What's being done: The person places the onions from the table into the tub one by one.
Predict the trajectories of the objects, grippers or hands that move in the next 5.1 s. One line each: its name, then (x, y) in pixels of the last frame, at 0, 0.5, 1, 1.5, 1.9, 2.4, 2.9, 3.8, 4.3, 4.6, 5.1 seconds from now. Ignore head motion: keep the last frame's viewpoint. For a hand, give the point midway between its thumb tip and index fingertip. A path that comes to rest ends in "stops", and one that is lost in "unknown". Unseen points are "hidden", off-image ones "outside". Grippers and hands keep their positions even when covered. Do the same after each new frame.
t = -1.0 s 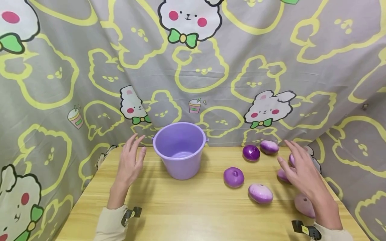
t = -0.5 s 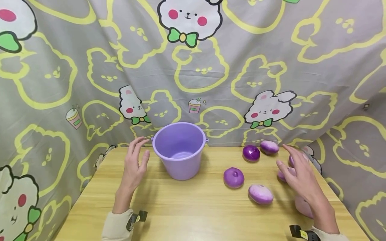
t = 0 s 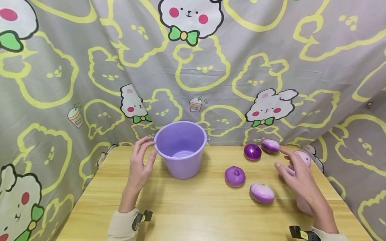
left hand: (155, 148) (163, 151) (168, 154) (169, 156) stops
right hand: (280, 157) (272, 166) (266, 174) (262, 180) (261, 185) (261, 191) (260, 193) (260, 193) (261, 191) (261, 189) (262, 188)

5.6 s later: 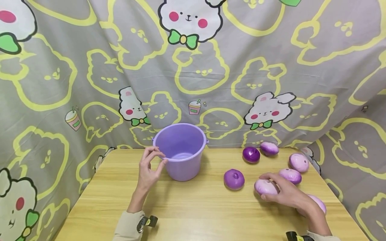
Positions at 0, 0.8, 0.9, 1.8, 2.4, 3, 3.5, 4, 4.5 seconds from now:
pale purple and white onion: (267, 188) (267, 182) (267, 181) (266, 176) (266, 173) (263, 169) (261, 165) (258, 163) (255, 162)
right hand: (262, 189) (262, 182) (262, 182) (261, 175) (260, 171) (259, 168) (256, 165) (253, 163) (251, 162)

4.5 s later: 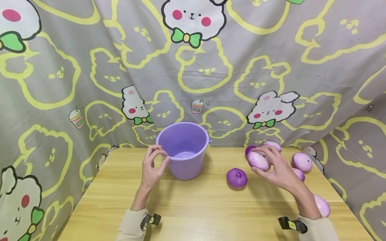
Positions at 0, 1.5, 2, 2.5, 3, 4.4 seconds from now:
pale purple and white onion: (259, 161) (243, 153) (239, 150) (234, 148) (228, 146) (208, 141)
right hand: (255, 161) (239, 153) (234, 151) (229, 149) (223, 147) (202, 143)

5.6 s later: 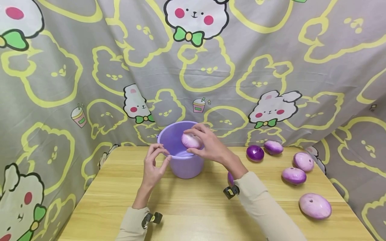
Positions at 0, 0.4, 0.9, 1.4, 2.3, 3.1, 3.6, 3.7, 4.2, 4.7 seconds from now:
pale purple and white onion: (192, 141) (191, 142) (190, 143) (190, 150) stops
right hand: (186, 143) (184, 145) (184, 146) (185, 147) (191, 145) (201, 148) (207, 153) (209, 154) (215, 158) (222, 162)

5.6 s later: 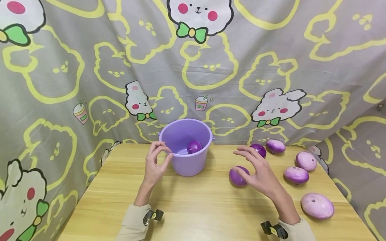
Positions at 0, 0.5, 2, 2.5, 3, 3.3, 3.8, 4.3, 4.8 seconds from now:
right hand: (235, 162) (237, 163) (238, 168) (236, 172) (234, 175) stops

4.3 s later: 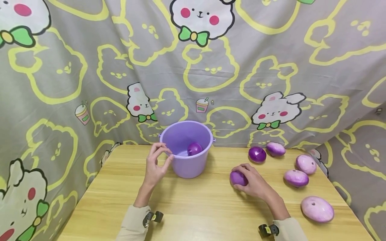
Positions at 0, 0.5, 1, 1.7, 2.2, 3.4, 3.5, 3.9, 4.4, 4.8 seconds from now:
round purple onion: (239, 179) (241, 177) (242, 175) (243, 173) (243, 172) (243, 167) (243, 167) (241, 164) (239, 161) (236, 158)
right hand: (234, 180) (235, 179) (236, 177) (238, 175) (240, 173) (238, 169) (238, 169) (236, 166) (234, 163) (231, 160)

